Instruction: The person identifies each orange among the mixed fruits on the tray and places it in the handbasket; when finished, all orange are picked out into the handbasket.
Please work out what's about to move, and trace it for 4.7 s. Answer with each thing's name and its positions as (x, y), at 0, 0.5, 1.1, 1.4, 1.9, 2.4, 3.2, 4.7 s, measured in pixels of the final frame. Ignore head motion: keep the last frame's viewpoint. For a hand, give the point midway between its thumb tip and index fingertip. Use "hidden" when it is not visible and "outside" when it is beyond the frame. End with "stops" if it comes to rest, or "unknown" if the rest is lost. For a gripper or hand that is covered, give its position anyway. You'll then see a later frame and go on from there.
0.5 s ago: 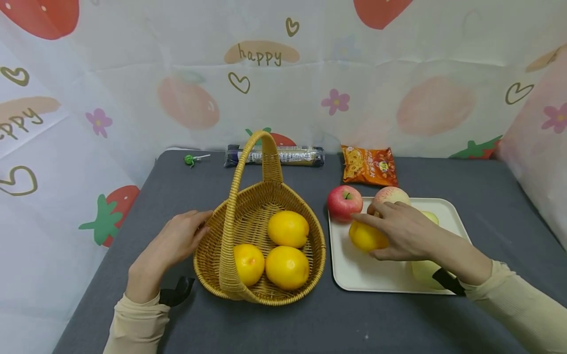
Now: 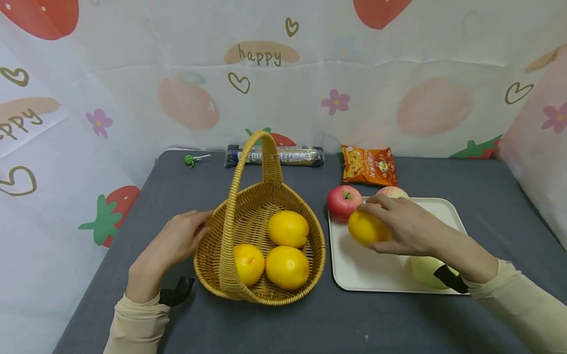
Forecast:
yellow-orange citrus fruit: (369, 226) (367, 219) (361, 210) (356, 206) (340, 200) (324, 199) (286, 200) (258, 206)
right hand: (354, 224) (352, 216) (352, 210) (347, 206) (334, 203) (319, 201) (283, 202) (251, 206)

